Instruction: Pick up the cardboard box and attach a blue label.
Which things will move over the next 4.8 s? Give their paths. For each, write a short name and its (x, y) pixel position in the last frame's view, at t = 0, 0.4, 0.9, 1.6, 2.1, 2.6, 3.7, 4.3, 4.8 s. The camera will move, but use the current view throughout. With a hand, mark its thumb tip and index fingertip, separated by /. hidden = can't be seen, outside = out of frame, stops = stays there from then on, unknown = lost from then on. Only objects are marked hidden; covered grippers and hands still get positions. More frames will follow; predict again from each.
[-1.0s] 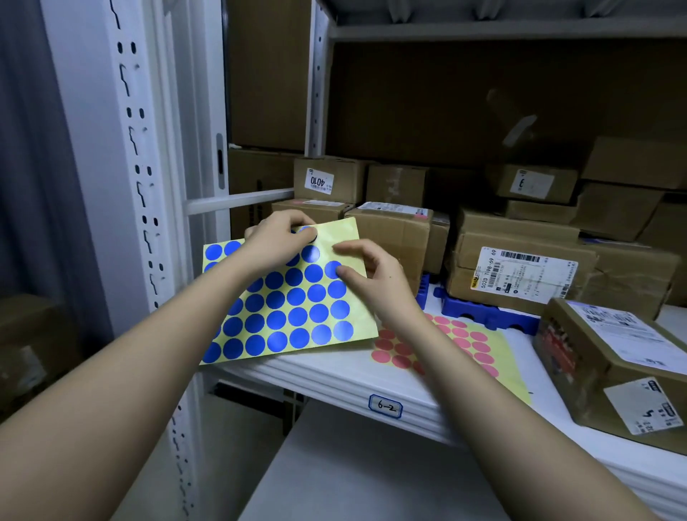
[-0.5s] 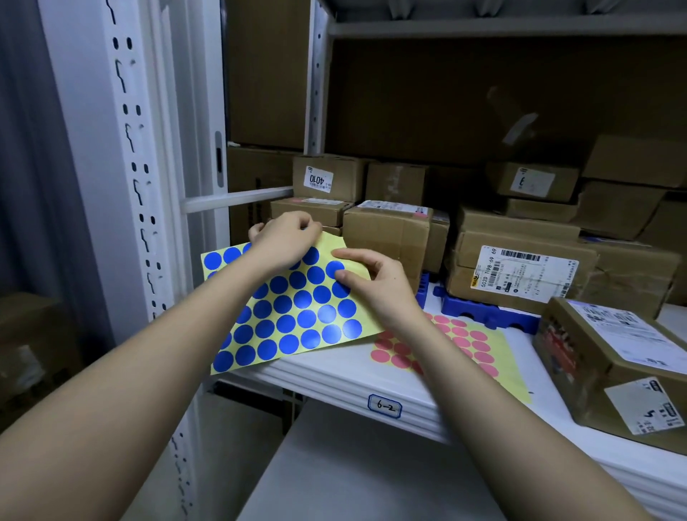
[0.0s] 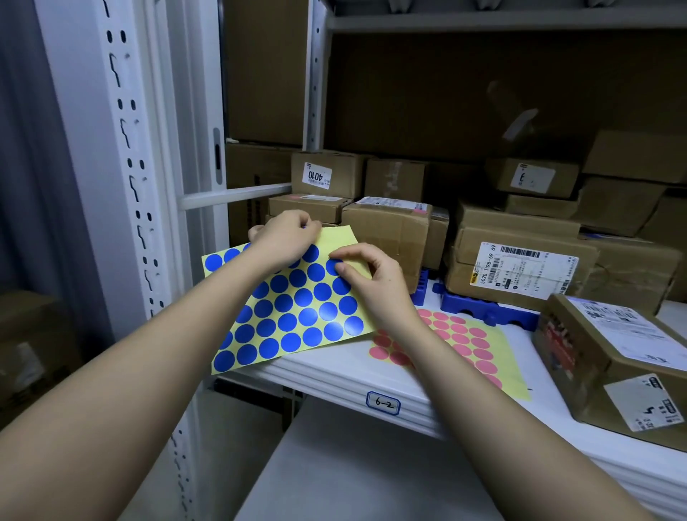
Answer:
yellow sheet of blue dot stickers: (288, 299) (289, 300) (282, 322) (276, 316) stops
round blue sticker: (334, 267) (334, 269) (346, 269) (408, 229) (600, 259) (661, 328) outside outside outside
left hand: (314, 213)/(310, 236) (322, 222)/(315, 240) (340, 274)/(332, 274) (392, 219)/(405, 223) (586, 251)/(587, 256) (643, 302)/(636, 323) outside/(684, 353) (680, 349)/(677, 354) (623, 314)/(586, 283)
right hand: (338, 265)/(331, 256) (332, 265)/(329, 259) (351, 267)/(354, 253) (413, 222)/(411, 223) (610, 251)/(600, 250) (666, 319)/(679, 330) outside outside/(683, 333) (675, 346)/(656, 322)

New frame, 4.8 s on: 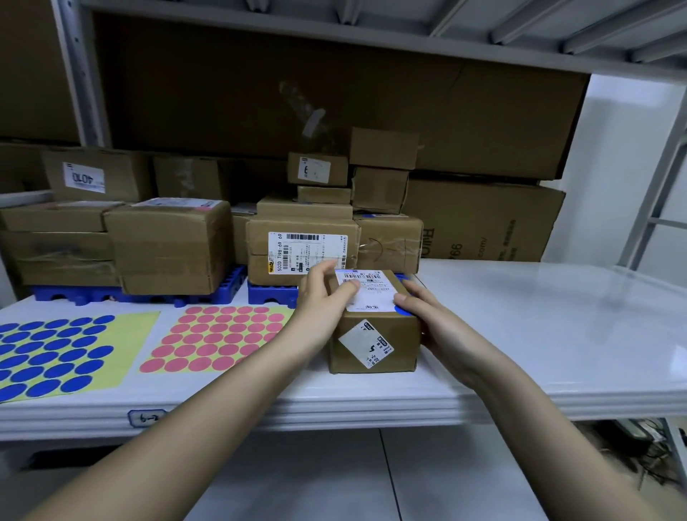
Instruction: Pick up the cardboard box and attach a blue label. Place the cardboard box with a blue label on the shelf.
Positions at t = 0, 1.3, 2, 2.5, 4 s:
round blue sticker: (404, 309) (455, 263) (457, 246) (435, 243) (422, 239)
small cardboard box with white labels and red tape: (372, 323) (416, 281) (416, 275) (409, 272) (400, 266)
left hand: (356, 276)/(338, 256) (394, 274)/(386, 267) (399, 286)/(400, 259) (375, 296)/(407, 255) (355, 306)/(367, 282)
right hand: (387, 294)/(391, 277) (435, 242)/(424, 264) (451, 237)/(427, 253) (447, 231)/(432, 248) (409, 278)/(428, 251)

